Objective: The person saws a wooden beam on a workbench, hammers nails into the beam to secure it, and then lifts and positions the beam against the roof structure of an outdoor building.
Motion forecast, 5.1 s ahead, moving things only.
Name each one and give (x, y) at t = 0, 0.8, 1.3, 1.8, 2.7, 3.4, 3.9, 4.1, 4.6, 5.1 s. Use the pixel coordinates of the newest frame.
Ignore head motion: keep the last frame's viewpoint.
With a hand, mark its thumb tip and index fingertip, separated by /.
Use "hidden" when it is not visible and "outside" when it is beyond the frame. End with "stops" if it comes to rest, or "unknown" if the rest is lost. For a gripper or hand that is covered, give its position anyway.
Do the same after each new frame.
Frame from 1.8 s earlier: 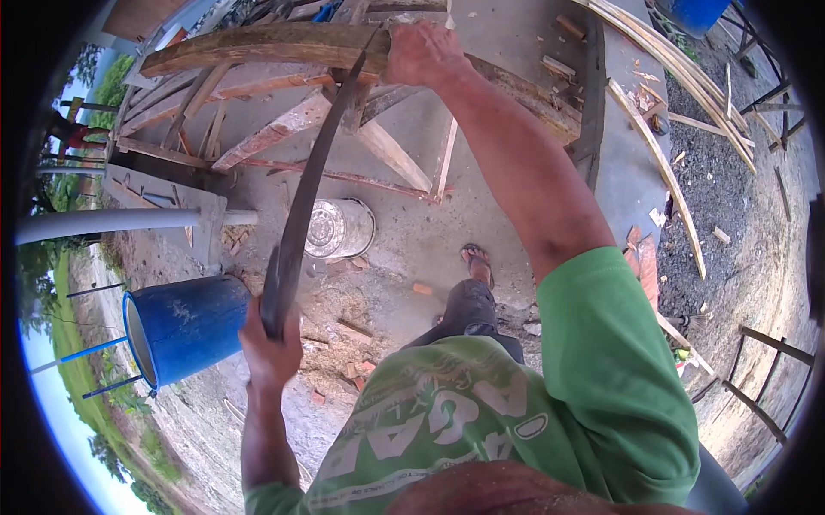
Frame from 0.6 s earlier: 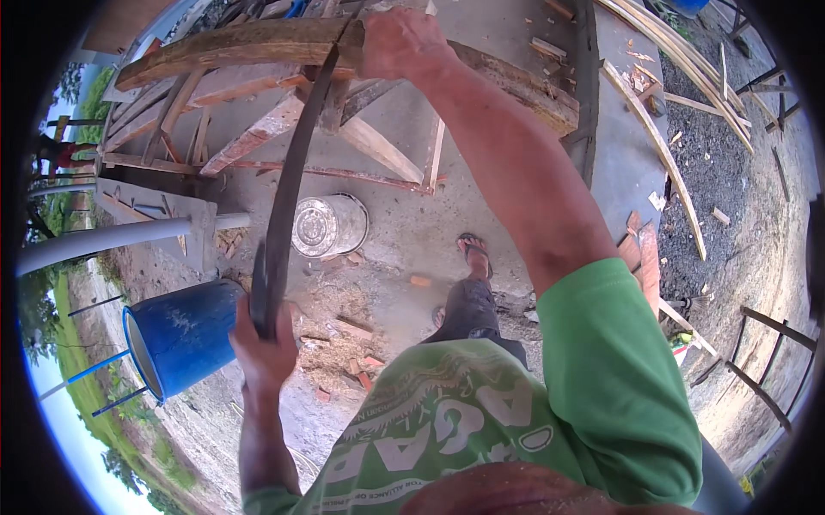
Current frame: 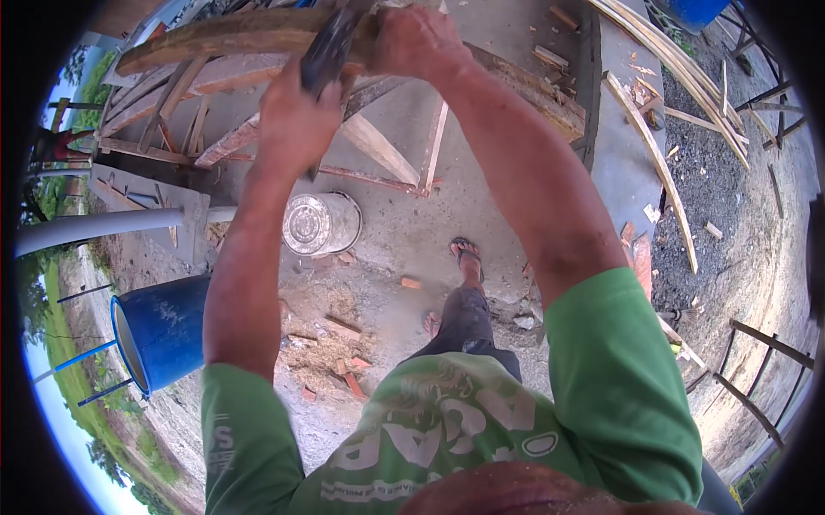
hand saw with black handle: (343, 26) (312, 193) (321, 194) (311, 197) (351, 143) (370, 31) (351, 31) (326, 116) (347, 82) (374, 54)
thick brown wooden beam: (253, 32) (293, 16) (298, 15) (293, 14) (283, 18) (238, 17) (229, 24) (250, 10) (247, 12) (257, 12)
left hand: (336, 81)/(311, 74) (288, 310)/(276, 293) (300, 305)/(287, 289) (292, 315)/(280, 299) (325, 245)/(308, 229) (358, 105)/(333, 52) (343, 83)/(327, 33) (310, 227)/(290, 166) (329, 169)/(314, 110) (354, 129)/(342, 73)
right hand: (382, 59)/(390, 36) (411, 59)/(429, 33) (423, 57)/(434, 37) (417, 56)/(431, 37) (410, 66)/(433, 38) (390, 63)/(412, 27) (386, 59)/(401, 25) (408, 57)/(424, 23) (398, 55)/(418, 19) (400, 59)/(422, 26)

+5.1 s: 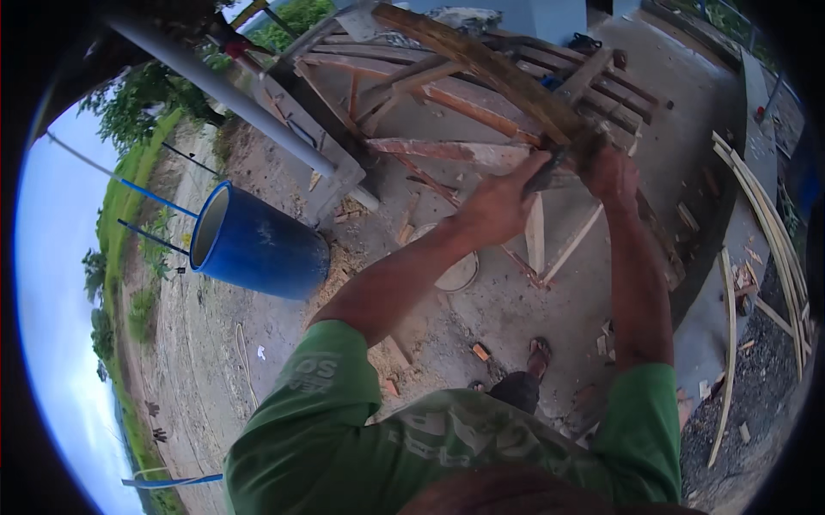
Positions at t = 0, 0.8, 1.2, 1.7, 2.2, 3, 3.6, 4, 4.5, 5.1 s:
hand saw with black handle: (567, 152) (514, 205) (487, 230) (494, 226) (500, 218) (553, 136) (549, 159) (551, 145) (538, 164) (576, 145)
thick brown wooden beam: (487, 64) (508, 84) (498, 86) (509, 86) (509, 83) (492, 83) (496, 85) (484, 78) (496, 76) (471, 65)
left hand: (532, 198)/(541, 154) (457, 267)/(466, 231) (424, 304)/(428, 268) (428, 301)/(430, 269) (434, 297)/(434, 263) (511, 205)/(507, 169) (520, 203)/(519, 167) (522, 190)/(521, 157) (492, 219)/(495, 182) (528, 195)/(536, 161)
right hand: (575, 160)/(598, 141) (594, 158)/(604, 143) (600, 148)/(604, 147) (595, 138)/(597, 147) (599, 142)/(600, 145) (587, 136)/(587, 129) (604, 158)/(602, 155) (581, 139)/(584, 136) (578, 160)/(593, 141) (583, 171)/(601, 144)

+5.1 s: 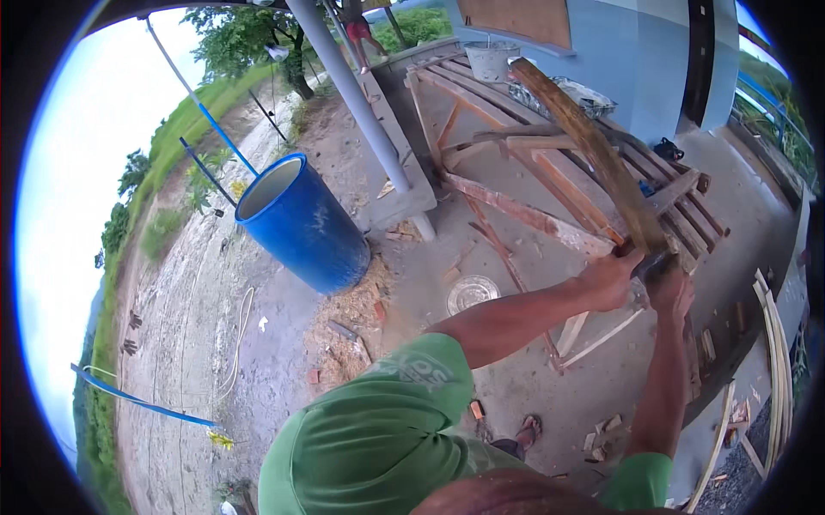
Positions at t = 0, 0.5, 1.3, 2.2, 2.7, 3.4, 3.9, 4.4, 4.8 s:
hand saw with black handle: (663, 257) (655, 250) (565, 308) (644, 265) (662, 249) (659, 237) (658, 241) (640, 254) (599, 304)
thick brown wooden beam: (597, 148) (595, 140) (612, 149) (614, 151) (609, 143) (611, 156) (608, 165) (612, 159) (608, 170)
left hand: (609, 285)/(625, 259) (609, 287)/(622, 255) (508, 342)/(523, 306) (587, 298)/(602, 264) (618, 277)/(631, 245) (598, 280)/(607, 247) (603, 283)/(610, 254) (577, 303)/(586, 270) (541, 347)/(554, 310)
right hand: (653, 279)/(675, 261) (653, 272)/(673, 257) (652, 271)/(679, 259) (654, 271)/(677, 258) (650, 267)/(676, 254) (645, 261)/(668, 253) (651, 268)/(667, 256) (651, 267)/(671, 256) (654, 279)/(674, 271)

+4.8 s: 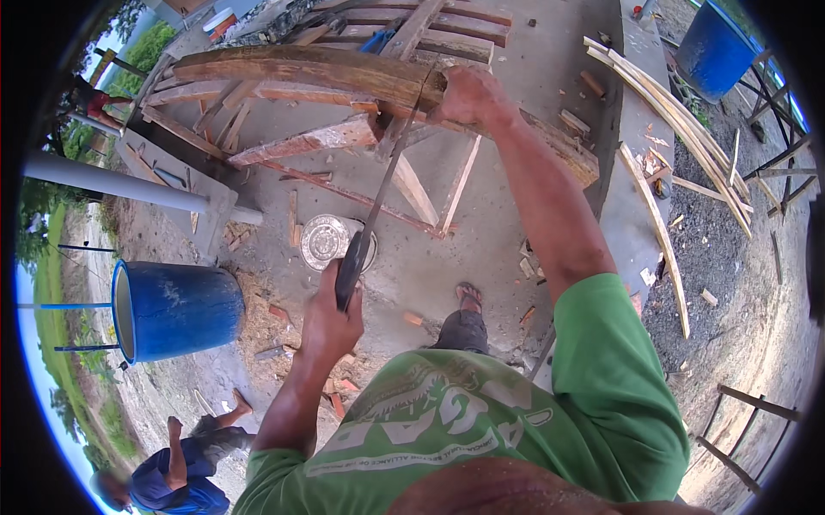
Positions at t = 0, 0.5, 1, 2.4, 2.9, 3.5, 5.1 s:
hand saw with black handle: (380, 196) (359, 227) (362, 207) (405, 80) (396, 98) (371, 190) (387, 178)
thick brown wooden beam: (307, 66) (336, 50) (318, 44) (317, 60) (337, 56) (300, 48) (305, 36)
left hand: (358, 280)/(340, 239) (352, 297)/(334, 265) (353, 283)/(342, 253) (374, 158)/(363, 134) (361, 180)/(350, 151) (355, 271)/(337, 228) (384, 251)/(370, 226)
right hand: (434, 119)/(454, 95) (440, 107)/(456, 81) (435, 105)/(453, 79) (419, 114)/(439, 81) (432, 108)/(448, 84) (446, 112)/(457, 77) (455, 99)/(469, 68)

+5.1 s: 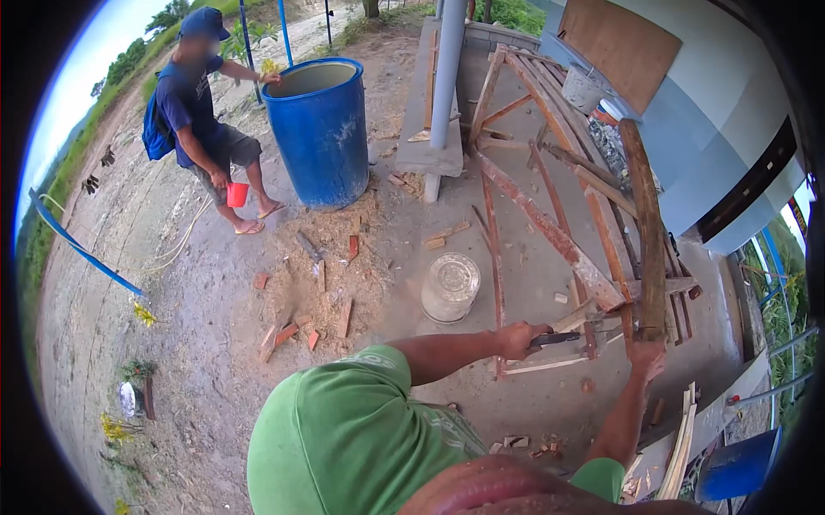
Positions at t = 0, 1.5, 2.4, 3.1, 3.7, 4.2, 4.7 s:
hand saw with black handle: (593, 332) (608, 363) (596, 352) (632, 347) (640, 350) (639, 347) (618, 343)
thick brown wooden beam: (647, 219) (661, 269) (656, 268) (648, 260) (649, 269) (647, 264) (652, 269)
left hand: (539, 351)/(551, 333) (556, 372)/(567, 354) (542, 361)/(562, 338) (595, 354)/(603, 338) (603, 356)/(610, 342) (596, 353)/(606, 336) (575, 352)/(584, 336)
right hand: (640, 342)/(661, 339) (636, 374)/(656, 373) (628, 364)/(648, 367) (625, 356)/(646, 356) stops

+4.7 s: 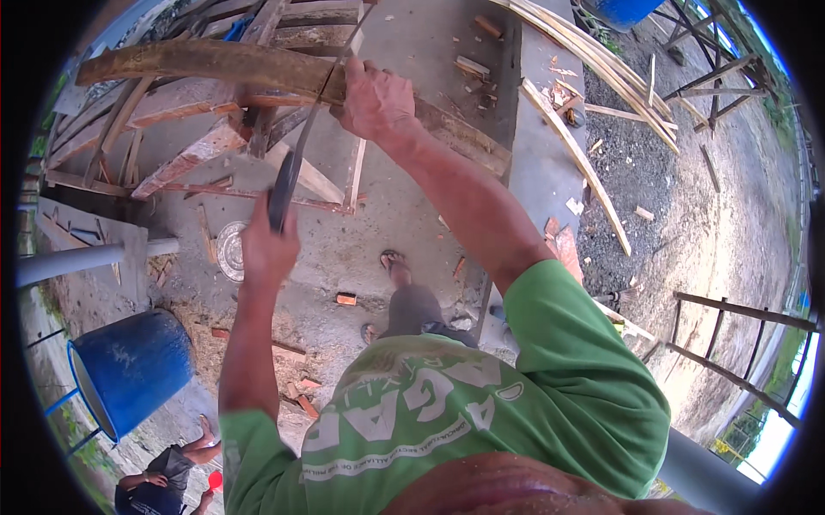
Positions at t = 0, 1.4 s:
hand saw with black handle: (307, 126) (302, 179)
thick brown wooden beam: (213, 59) (241, 50)
left hand: (294, 208)/(277, 187) (291, 266)/(273, 240)
right hand: (344, 108)/(359, 73) (362, 98)/(387, 67)

